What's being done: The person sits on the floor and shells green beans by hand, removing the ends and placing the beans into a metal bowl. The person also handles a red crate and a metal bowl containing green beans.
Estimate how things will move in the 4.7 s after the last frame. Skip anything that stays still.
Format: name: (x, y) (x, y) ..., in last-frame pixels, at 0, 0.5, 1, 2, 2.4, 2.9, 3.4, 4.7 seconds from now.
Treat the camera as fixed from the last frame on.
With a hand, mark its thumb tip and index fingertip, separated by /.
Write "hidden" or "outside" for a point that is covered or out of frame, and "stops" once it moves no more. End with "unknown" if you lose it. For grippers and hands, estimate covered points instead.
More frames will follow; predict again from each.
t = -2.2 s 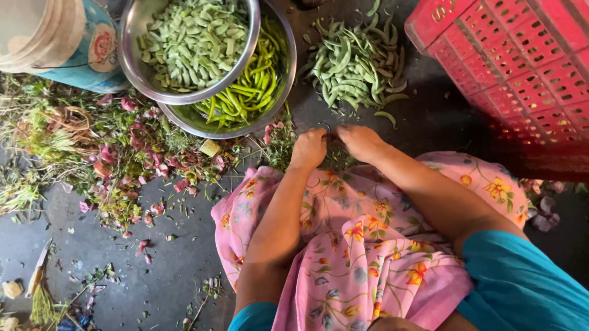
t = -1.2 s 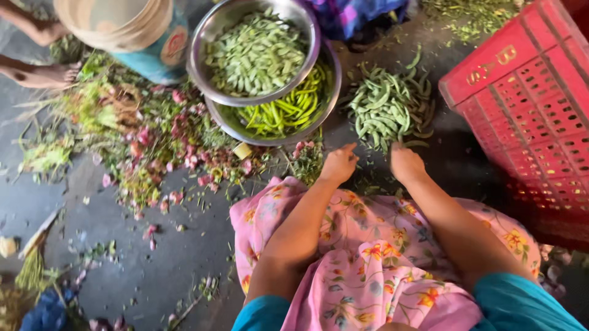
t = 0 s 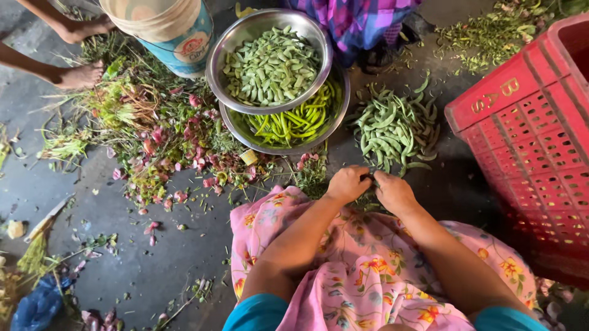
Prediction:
slim green bean pod: (372, 177) (368, 175) (377, 171) (368, 173) (370, 173) (385, 149) hidden hidden
left hand: (368, 179)/(367, 172) (365, 177)/(369, 171) (366, 181)/(366, 174) (361, 182)/(362, 176) (365, 175)/(365, 180) (355, 149)/(358, 149) (342, 146)/(342, 139) (361, 157)/(366, 154)
right hand: (378, 188)/(380, 180) (375, 180)/(377, 178) (382, 165)/(383, 166) (372, 178)/(371, 174) (378, 173)/(378, 169) (389, 133)/(385, 131) (380, 146)/(391, 155) (389, 172)/(391, 167)

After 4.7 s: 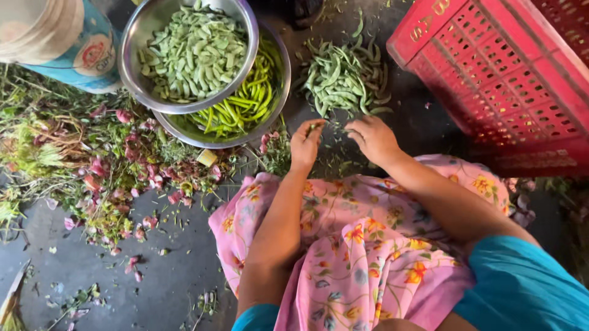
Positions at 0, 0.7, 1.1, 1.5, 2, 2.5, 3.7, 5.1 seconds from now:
pale green bean pod: (313, 129) (328, 139) (356, 134) (334, 132) (337, 123) (340, 131) (337, 138) (328, 135)
left hand: (320, 130)/(323, 125) (330, 141)/(325, 140) (323, 135)/(315, 143) (327, 141)/(328, 132) (324, 129)/(328, 129) (331, 138)/(328, 135) (331, 130)/(331, 130) (325, 138)/(325, 135)
right hand: (349, 139)/(349, 133) (338, 146)/(339, 141) (353, 125)/(353, 119) (344, 137)/(342, 132) (351, 117)/(349, 119) (341, 136)/(341, 133) (328, 146)/(326, 143) (345, 144)/(339, 136)

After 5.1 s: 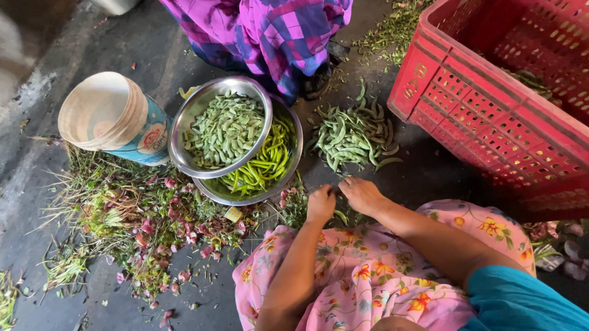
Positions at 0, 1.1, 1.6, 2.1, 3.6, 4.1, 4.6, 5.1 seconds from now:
pale green bean pod: (335, 188) (344, 177) (343, 191) (374, 168) hidden hidden hidden hidden
curved green bean pod: hidden hidden hidden hidden (344, 178) (344, 199) (350, 208) (328, 213)
left hand: (333, 190)/(332, 188) (342, 185)/(344, 187) (338, 193)/(335, 193) (335, 198)/(338, 199) (349, 197)/(348, 200) (323, 200)/(319, 192) (334, 211)/(334, 209) (330, 216)/(331, 214)
right hand: (351, 195)/(345, 188) (349, 170)/(349, 171) (350, 195)/(349, 188) (377, 162)/(378, 163) (348, 190)/(349, 191) (362, 206)/(362, 207) (366, 215)/(368, 213) (338, 221)/(336, 216)

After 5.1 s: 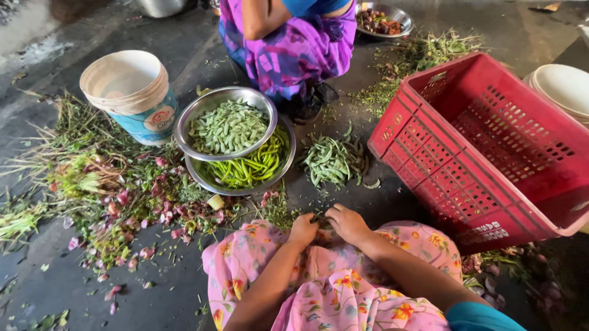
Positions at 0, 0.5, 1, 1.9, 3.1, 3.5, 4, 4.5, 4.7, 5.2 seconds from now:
curved green bean pod: (319, 217) (320, 217) (334, 203) (322, 204) (338, 206) (330, 211) (322, 219) (321, 219) (314, 213) (332, 212)
left hand: (318, 222)/(318, 222) (323, 220)/(324, 220) (317, 208)/(316, 210) (321, 210)/(320, 202) (321, 213)/(321, 209) (326, 220)/(328, 221) (316, 223)/(314, 213) (313, 224)/(317, 217) (315, 215)/(316, 214) (330, 208)/(324, 195)
right hand: (330, 222)/(329, 217) (329, 221)/(328, 218) (344, 193)/(345, 193) (328, 202)/(324, 197) (344, 196)/(341, 197) (334, 202)/(332, 204) (334, 217)/(334, 216) (332, 219)/(332, 218) (324, 213)/(327, 212) (331, 198)/(327, 205)

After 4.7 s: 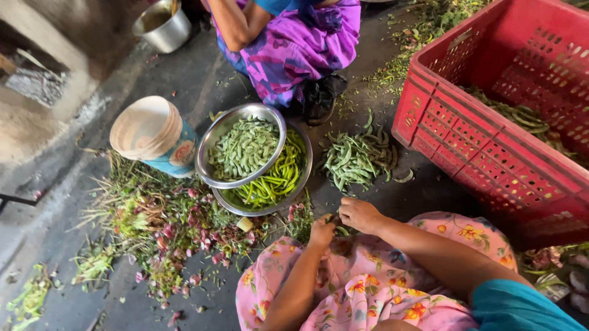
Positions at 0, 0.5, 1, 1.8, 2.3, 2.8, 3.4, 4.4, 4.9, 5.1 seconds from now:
curved green bean pod: (334, 218) (351, 214) (343, 213) (363, 192) (342, 203) (339, 214) (338, 218) (339, 218) (367, 199) (346, 216)
left hand: (337, 219)/(339, 217) (346, 213)/(339, 199) (342, 214)/(339, 204) (322, 209)/(324, 209) (339, 213)/(340, 211) (336, 217)/(334, 215) (336, 215)/(335, 218) (332, 224)/(334, 222) (333, 212)/(334, 203) (336, 221)/(331, 200)
right hand: (343, 218)/(346, 216) (350, 199)/(347, 207) (349, 214)/(346, 212) (370, 180)/(369, 181) (351, 197)/(349, 196) (353, 217)/(343, 210) (340, 224)/(342, 219) (348, 218)/(348, 217) (359, 192)/(356, 191) (353, 213)/(347, 206)

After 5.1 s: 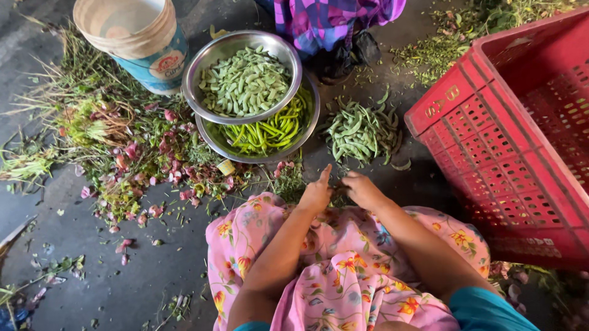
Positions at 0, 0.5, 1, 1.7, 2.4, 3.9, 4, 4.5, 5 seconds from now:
curved green bean pod: (339, 188) (339, 186) (354, 191) hidden hidden hidden hidden hidden hidden
handful of green bean pods: hidden hidden hidden hidden (351, 151) (327, 185) (330, 187) (310, 181) (312, 176)
left hand: (327, 191)/(327, 169) (332, 189)/(332, 191) (353, 191)/(351, 179) (332, 182)/(332, 175) (319, 167)/(336, 177) (335, 186)/(338, 184) (339, 192)/(341, 190) (316, 178)/(316, 181) (320, 177)/(317, 177)
right hand: (348, 187)/(344, 179) (348, 193)/(346, 187) (350, 183)/(345, 186) (360, 162)/(365, 152) (345, 163)/(350, 160) (342, 200)/(349, 200) (343, 202)/(348, 202) (356, 191)/(359, 196) (347, 188)/(351, 183)

